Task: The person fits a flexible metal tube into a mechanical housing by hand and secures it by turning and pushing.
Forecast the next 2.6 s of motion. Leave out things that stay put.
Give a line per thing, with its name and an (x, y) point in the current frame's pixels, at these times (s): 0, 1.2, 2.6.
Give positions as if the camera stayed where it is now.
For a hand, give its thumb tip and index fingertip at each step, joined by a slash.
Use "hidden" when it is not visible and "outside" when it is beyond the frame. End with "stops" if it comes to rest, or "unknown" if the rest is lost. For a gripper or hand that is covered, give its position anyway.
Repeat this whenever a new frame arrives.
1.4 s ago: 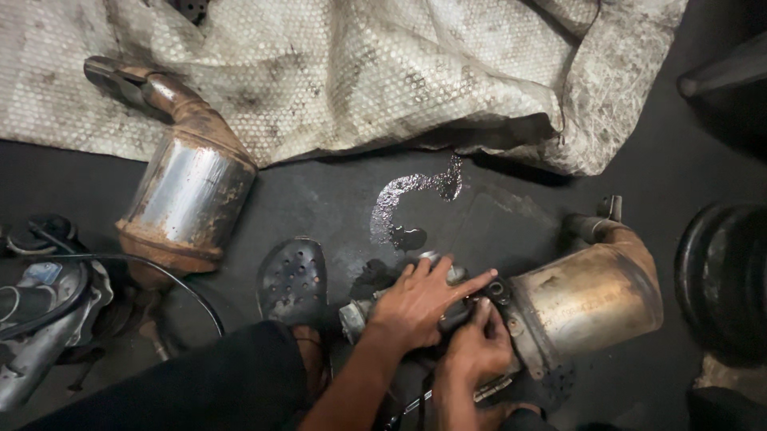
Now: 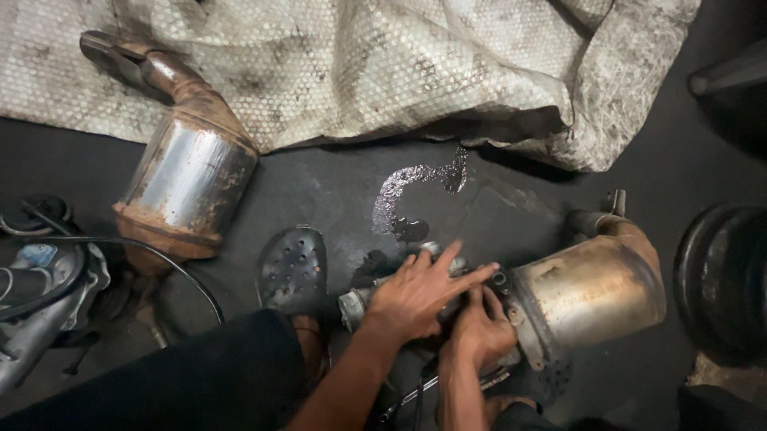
left hand: (431, 326)/(493, 269) (432, 329)/(458, 297) (434, 340)/(464, 293)
right hand: (475, 286)/(478, 288) (480, 285)/(487, 289) (478, 292)/(492, 297)

